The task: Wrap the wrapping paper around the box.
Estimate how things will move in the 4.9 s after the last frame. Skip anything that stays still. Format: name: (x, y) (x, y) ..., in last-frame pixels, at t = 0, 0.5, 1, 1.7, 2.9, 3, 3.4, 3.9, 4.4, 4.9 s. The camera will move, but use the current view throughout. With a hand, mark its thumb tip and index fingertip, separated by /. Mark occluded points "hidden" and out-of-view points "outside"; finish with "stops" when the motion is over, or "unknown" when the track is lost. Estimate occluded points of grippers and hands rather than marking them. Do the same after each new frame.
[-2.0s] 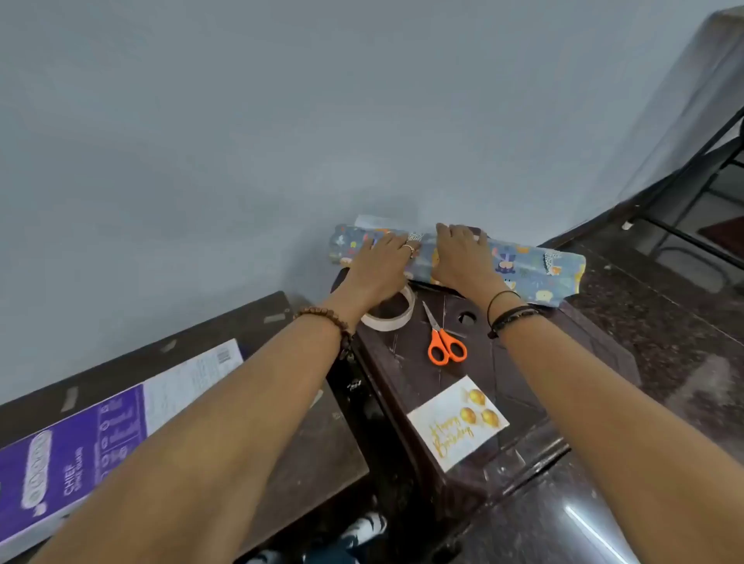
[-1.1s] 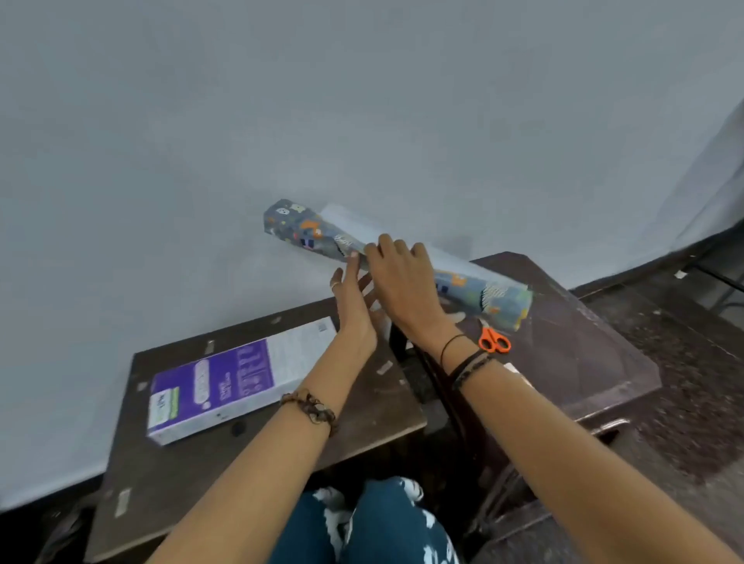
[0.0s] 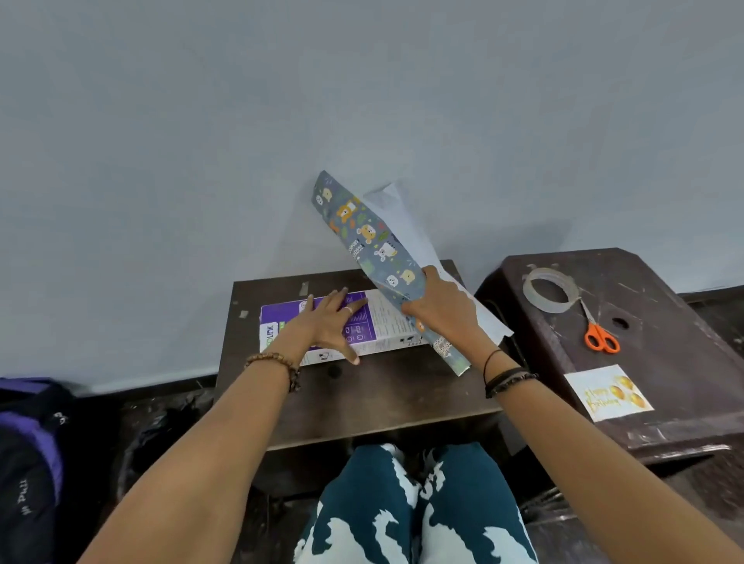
blue animal-print wrapping paper: (395, 262) (413, 287) (376, 359) (339, 343) (365, 383) (357, 377) (360, 402) (368, 360) stops
purple and white box: (343, 326) (294, 301) (331, 264) (443, 275) (378, 316) (382, 262) (434, 340) (353, 316) (350, 307) (349, 307)
left hand: (357, 358)/(362, 295) (335, 319)/(304, 266) (362, 294)/(323, 225) (414, 378)/(388, 331) (379, 435)/(364, 435) (392, 430)/(366, 447) (357, 413)/(344, 396) (349, 401)/(359, 370) (340, 333)/(351, 296) (345, 333)/(354, 301)
right hand: (403, 303)/(420, 277) (403, 316)/(420, 295) (352, 323)/(362, 315) (451, 279)/(478, 288) (394, 346)/(375, 315) (396, 323)/(432, 281) (435, 340)/(472, 355) (383, 310)/(376, 332) (389, 453)/(361, 372) (367, 433)/(366, 426)

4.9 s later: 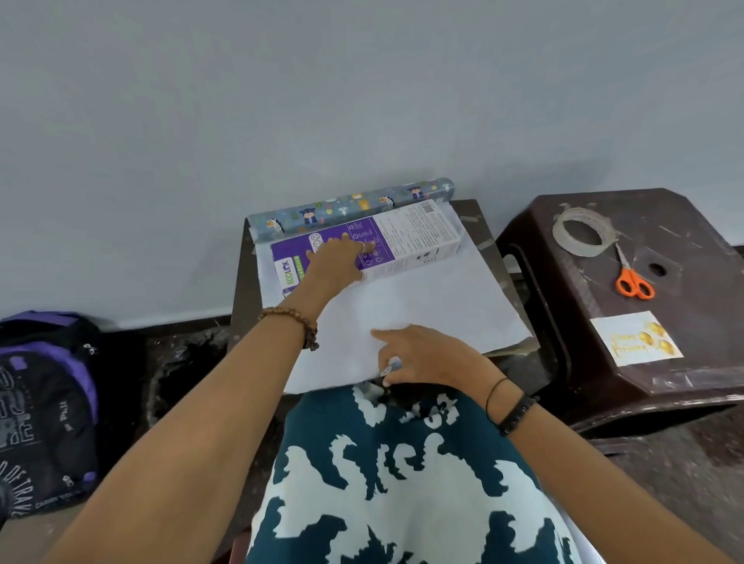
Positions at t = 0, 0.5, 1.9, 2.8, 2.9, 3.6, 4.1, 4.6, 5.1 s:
blue animal-print wrapping paper: (381, 297) (390, 299) (391, 358) (390, 357) (392, 357) (387, 359) (388, 366) (379, 333) (380, 340)
purple and white box: (365, 247) (369, 255) (366, 288) (366, 294) (366, 294) (367, 303) (365, 316) (363, 303) (363, 304)
left hand: (360, 273)/(369, 240) (358, 284)/(373, 252) (369, 318)/(375, 279) (366, 322)/(375, 286) (365, 322)/(375, 285) (367, 325)/(376, 287) (362, 332)/(375, 292) (356, 327)/(346, 293) (353, 356)/(333, 309)
right hand: (382, 371)/(381, 364) (369, 356)/(377, 356) (352, 257)/(347, 231) (366, 225)/(360, 201) (357, 229)/(354, 201) (367, 266)/(371, 233) (382, 286)/(385, 269) (396, 284)/(387, 284) (388, 288)/(388, 275)

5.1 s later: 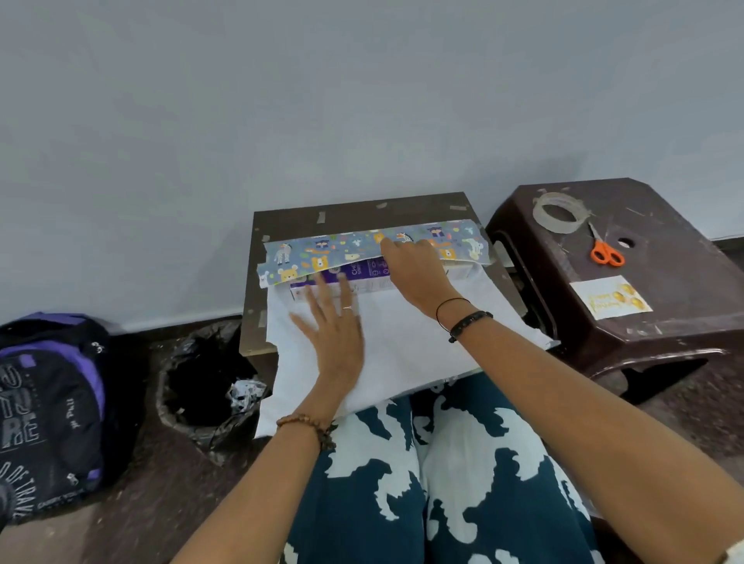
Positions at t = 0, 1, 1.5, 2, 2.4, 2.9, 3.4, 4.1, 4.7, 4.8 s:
blue animal-print wrapping paper: (384, 305) (387, 305) (382, 282) (380, 290) (380, 293) (375, 294) (376, 291) (377, 286) stops
purple and white box: (367, 274) (362, 297) (361, 271) hidden hidden hidden hidden hidden hidden hidden
left hand: (359, 323)/(340, 279) (361, 333)/(370, 305) (361, 307)/(371, 272) (367, 315)/(373, 280) (383, 321)/(388, 298) (391, 318)/(386, 296) (397, 321)/(385, 296) stops
right hand: (390, 255)/(390, 245) (392, 284)/(391, 286) (392, 253)/(391, 252) (393, 282)/(389, 278) (388, 301)/(389, 302) (367, 276)/(377, 260) (369, 278)/(355, 262) (374, 259)/(365, 236) (375, 263)/(369, 240) (375, 262)/(369, 240)

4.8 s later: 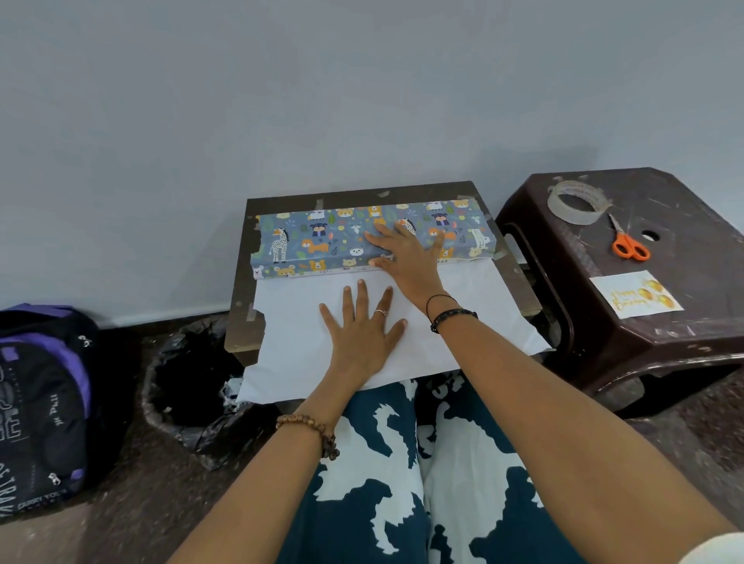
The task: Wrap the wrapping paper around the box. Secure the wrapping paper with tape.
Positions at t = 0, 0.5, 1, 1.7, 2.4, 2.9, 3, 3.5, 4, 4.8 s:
blue animal-print wrapping paper: (379, 277) (377, 274) (376, 276) (376, 275) (374, 277) (340, 280) (337, 281) (328, 283) stops
roll of clear tape: (577, 202) (577, 202) (577, 202) (577, 202) (577, 202) (577, 202) (577, 202) (577, 202) (565, 194) (474, 223)
left hand: (401, 317)/(387, 285) (354, 268)/(345, 229) (358, 259)/(354, 226) (357, 260)/(364, 222) (360, 259)/(364, 222) (328, 265)/(328, 226) (338, 263)/(327, 228) (509, 209)/(517, 195) (527, 200)/(532, 184) (544, 232)/(559, 213)
right hand: (374, 253)/(368, 229) (373, 256)/(367, 233) (373, 234)/(369, 227) (399, 224)/(421, 211) (438, 236)/(464, 221) (406, 240)/(433, 223) (401, 242)/(429, 224) (514, 198)/(511, 194) (555, 203)/(547, 200) (571, 213)/(569, 213)

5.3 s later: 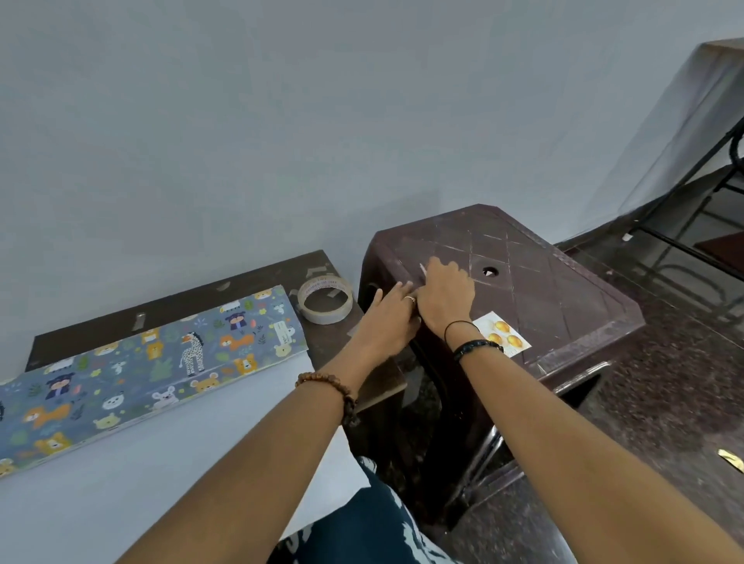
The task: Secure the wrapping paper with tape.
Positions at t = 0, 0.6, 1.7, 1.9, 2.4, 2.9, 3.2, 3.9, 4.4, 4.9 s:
blue animal-print wrapping paper: (169, 413) (175, 412) (182, 411) (183, 409) (180, 411) (177, 410) (173, 412) (172, 411) (176, 409) (179, 410)
roll of clear tape: (325, 299) (325, 299) (325, 299) (325, 299) (325, 299) (321, 295) (324, 292) (322, 289) (314, 290) (329, 284)
orange-handled scissors: (427, 274) (346, 350) (354, 366) stops
left hand: (415, 311)/(419, 282) (213, 359)/(214, 325) (182, 452)/(211, 418) (183, 456)/(210, 422) (127, 401)/(133, 358) (122, 396)/(135, 387) (135, 386)/(143, 368) (140, 379)/(146, 353) (137, 383)/(143, 362) (131, 386)/(137, 367)
right hand: (428, 274)/(432, 268) (354, 351)/(347, 339) (145, 395)/(125, 363) (154, 394)/(126, 363) (149, 401)/(142, 348) (308, 307)/(299, 299) (319, 306)/(310, 301) (311, 297)/(317, 297) (320, 312)/(316, 297) (324, 301)/(327, 294)

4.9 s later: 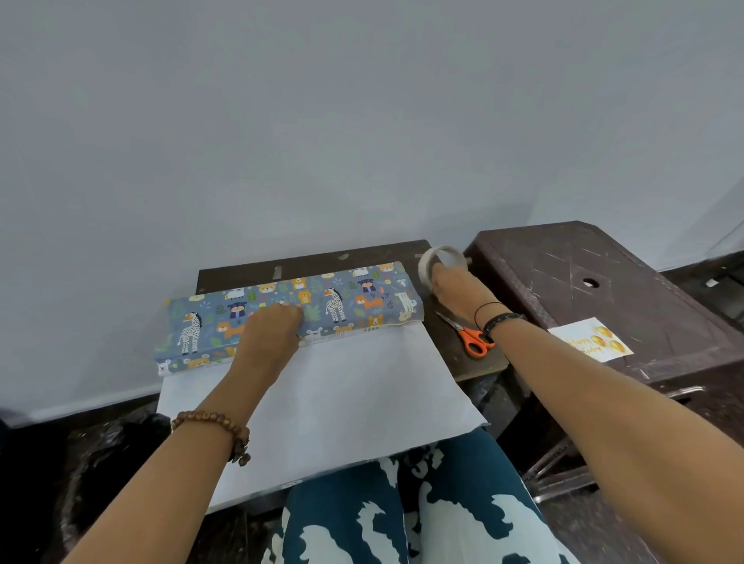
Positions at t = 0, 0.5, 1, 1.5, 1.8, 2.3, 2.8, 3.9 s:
small piece of clear tape: hidden hidden hidden (441, 287) (412, 276) (349, 315) (314, 338) (307, 336)
left hand: (296, 316)/(296, 304) (297, 315)/(296, 299) (297, 315)/(297, 294) (297, 316)/(296, 296) (297, 326)/(298, 298) (262, 368)/(288, 317) (289, 342)/(293, 317) (285, 341)/(294, 316)
right hand: (441, 281)/(440, 276) (429, 276)/(434, 278) (446, 328)/(432, 304) (432, 285)/(435, 284) (416, 275)/(413, 275) (349, 311)/(349, 318) (320, 332)/(324, 334) (317, 329)/(322, 332)

